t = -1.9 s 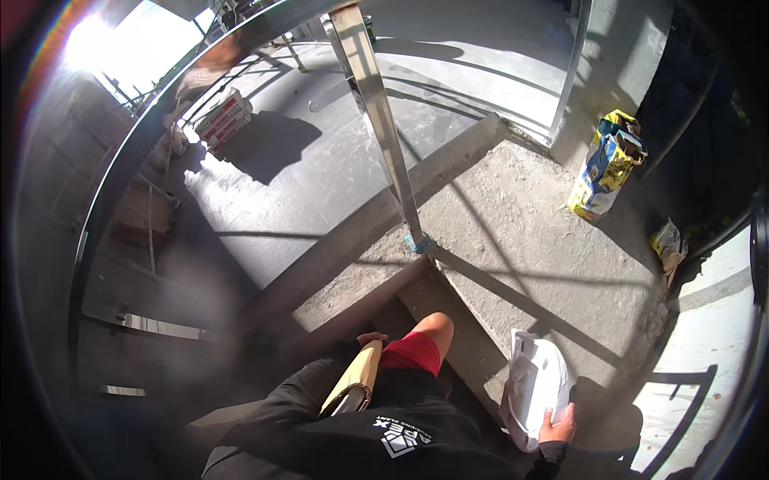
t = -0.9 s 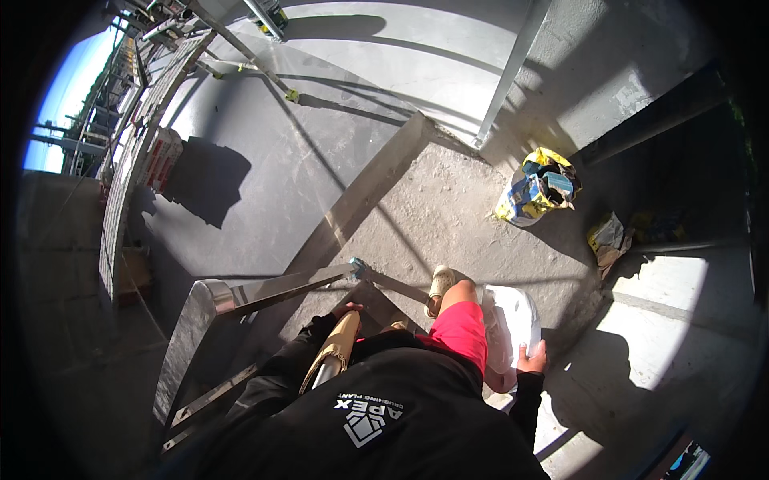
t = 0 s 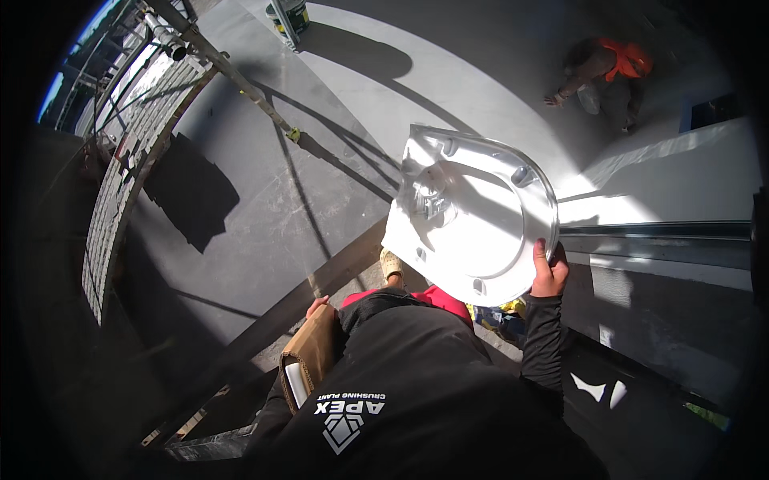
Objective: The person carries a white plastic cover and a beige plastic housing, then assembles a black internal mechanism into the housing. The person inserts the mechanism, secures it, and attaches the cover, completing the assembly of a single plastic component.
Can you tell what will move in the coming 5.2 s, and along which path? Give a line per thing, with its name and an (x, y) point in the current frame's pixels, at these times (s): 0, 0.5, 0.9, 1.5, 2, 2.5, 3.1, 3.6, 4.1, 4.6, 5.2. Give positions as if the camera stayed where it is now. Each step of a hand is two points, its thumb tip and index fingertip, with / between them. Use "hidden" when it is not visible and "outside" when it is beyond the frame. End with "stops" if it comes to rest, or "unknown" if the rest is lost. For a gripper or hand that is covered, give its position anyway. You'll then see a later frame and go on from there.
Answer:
white toilet seat in plastic wrap: (472, 216) (433, 44) outside outside outside outside outside outside outside (177, 11) (158, 33)
brown cardboard sleeve: (310, 353) (307, 253) (298, 169) (289, 69) (289, 22) outside outside outside (211, 4) (178, 23) (134, 59)
white and beige toilet tank lid: (297, 382) (290, 287) (273, 186) (271, 74) (276, 22) outside outside outside outside (179, 17) (136, 50)
left hand: (321, 293)/(322, 308) (319, 206)/(321, 218) (318, 132)/(318, 139) (302, 47)/(301, 48) (301, 18)/(305, 17) outside outside outside (204, 12)/(208, 9) (176, 32)/(178, 28) (129, 71)/(132, 65)
right hand: (539, 242)/(540, 240) (523, 51)/(510, 61) outside outside outside outside outside outside outside (181, 4)/(181, 3) (159, 30)/(161, 27)

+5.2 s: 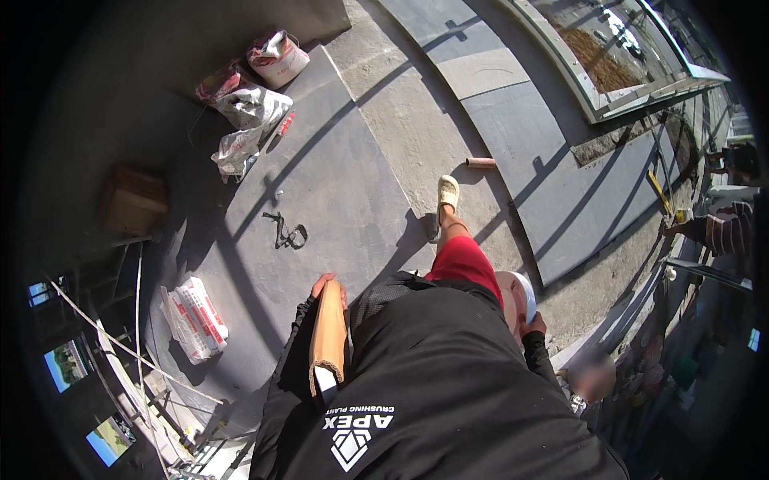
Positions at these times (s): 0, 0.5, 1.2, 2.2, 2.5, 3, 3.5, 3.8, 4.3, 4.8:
white toilet seat in plastic wrap: (514, 302) (503, 104) outside outside outside outside outside outside outside outside
brown cardboard sleeve: (328, 336) (321, 179) outside outside outside outside outside outside (178, 1) (153, 21)
white and beige toilet tank lid: (324, 379) (303, 210) (338, 2) outside outside outside outside outside outside (157, 13)
left hand: (332, 273)/(340, 297) (343, 138)/(353, 145) outside outside outside outside outside outside (172, 11)/(177, 4) (147, 29)/(151, 25)
right hand: (520, 315)/(531, 316) (518, 117)/(529, 116) (485, 2)/(498, 6) outside outside outside outside outside outside outside

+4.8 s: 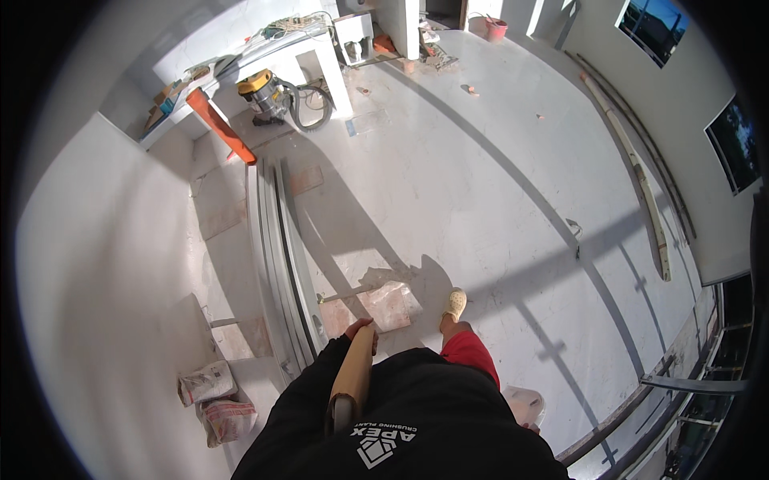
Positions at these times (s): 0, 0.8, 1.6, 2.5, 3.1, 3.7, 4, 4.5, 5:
white toilet seat in plastic wrap: (524, 408) (465, 106) (319, 20) (281, 25) stops
brown cardboard sleeve: (352, 374) (347, 219) (319, 123) (298, 86) (297, 33) (313, 11) (305, 13) outside outside
white and beige toilet tank lid: (341, 414) (340, 225) (316, 125) (298, 84) (304, 46) (310, 17) (313, 5) (315, 27) (318, 50)
left hand: (370, 320)/(373, 340) (344, 188)/(356, 195) (318, 120)/(332, 117) (288, 85)/(301, 83) (261, 48)/(271, 55) (285, 39)/(293, 40) (288, 46)/(295, 42) unknown
right hand: (524, 423)/(533, 425) (496, 117)/(509, 125) (355, 11)/(352, 18) (308, 8)/(312, 12) (308, 1)/(308, 10) outside outside outside outside

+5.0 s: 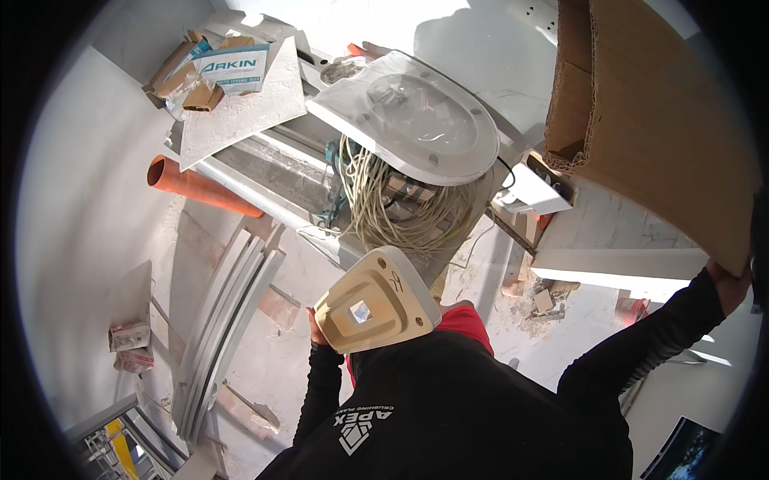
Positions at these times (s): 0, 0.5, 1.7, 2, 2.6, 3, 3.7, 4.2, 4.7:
brown cardboard sleeve: (655, 120) (419, 59) stops
white and beige toilet tank lid: (373, 302) (329, 319) (547, 245) (542, 230) (547, 247) (543, 258) (538, 264) (546, 252) (548, 242)
left hand: (302, 308)/(333, 296) (328, 337)/(339, 329) (561, 230)/(545, 230) (552, 215)/(541, 223) (544, 234)/(539, 250) (540, 245)/(536, 265) (531, 249)/(529, 268) (540, 238)/(540, 259) (540, 227)/(541, 246)
right hand: (732, 245)/(735, 228) (488, 181)/(480, 171) (575, 248)/(566, 240) (556, 201)/(544, 212) (510, 174)/(509, 176) (502, 179)/(499, 181) (510, 183)/(506, 186) (524, 176)/(524, 174) (559, 160)/(556, 156)

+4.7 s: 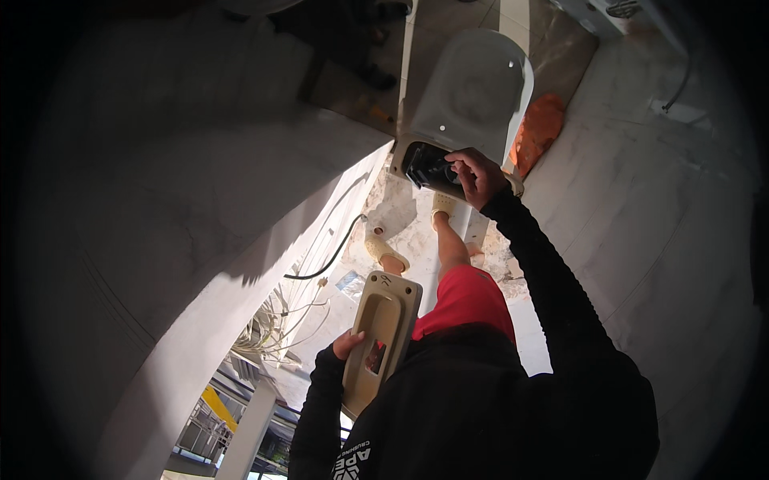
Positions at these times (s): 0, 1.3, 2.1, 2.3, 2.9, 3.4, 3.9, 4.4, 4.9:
white and beige toilet tank lid: (380, 343) (254, 346) (413, 447) (479, 455) (557, 425) (632, 392) (669, 341) (709, 262) (713, 213)
black and chrome flush button mechanism: (433, 170) outside (450, 473) (500, 469) (594, 432) (637, 405) (700, 331) (732, 262) (742, 206)
left hand: (360, 333)/(378, 339) (294, 357)/(312, 354) (430, 461)/(417, 454) (483, 469)/(474, 461) (567, 432)/(565, 418) (640, 395)/(639, 383) (679, 341)/(676, 329) (717, 254)/(713, 256) (722, 208)/(716, 209)
right hand: (458, 166)/(451, 158) outside (448, 479)/(452, 465) (492, 475)/(503, 464) (572, 449)/(579, 437) (641, 407)/(640, 397) (701, 334)/(702, 324) (733, 269)/(730, 258) (745, 205)/(741, 201)

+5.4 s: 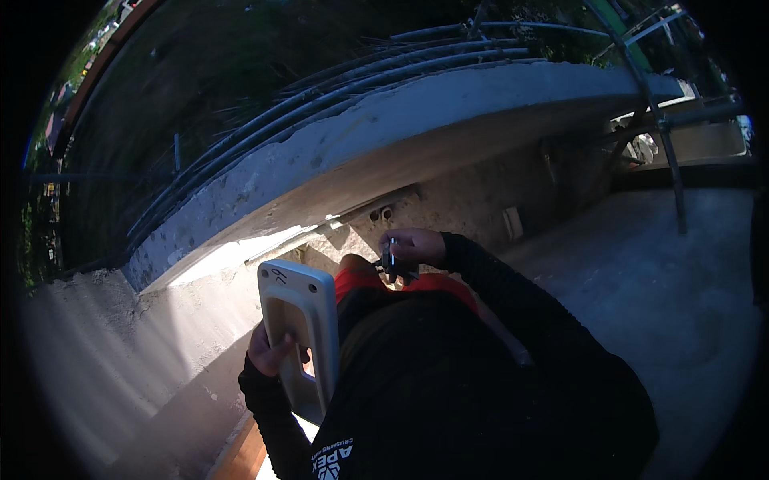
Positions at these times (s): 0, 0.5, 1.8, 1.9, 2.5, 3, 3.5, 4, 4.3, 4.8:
white and beige toilet tank lid: (300, 338) (403, 124) (477, 104) (472, 104) (469, 104) (484, 73) stops
black and chrome flush button mechanism: (392, 259) (549, 139) (542, 76) (544, 75) (544, 75) (513, 56) (490, 76) (489, 66) (485, 63) (493, 65)
left hand: (289, 334)/(292, 319) (408, 102)/(402, 87) (497, 87)/(483, 80) (496, 87)/(483, 76) (496, 85)/(476, 75) (518, 53)/(493, 52) (516, 81)/(471, 73) (514, 82)/(478, 59) (505, 78)/(473, 58) (513, 75)/(484, 53)
right hand: (389, 249)/(382, 254) (547, 141)/(545, 122) (528, 82)/(537, 73) (529, 81)/(539, 72) (528, 82)/(539, 72) (525, 65)/(505, 41) (510, 70)/(504, 65) (505, 61)/(492, 47) (508, 55)/(502, 53) (512, 53)/(498, 51)

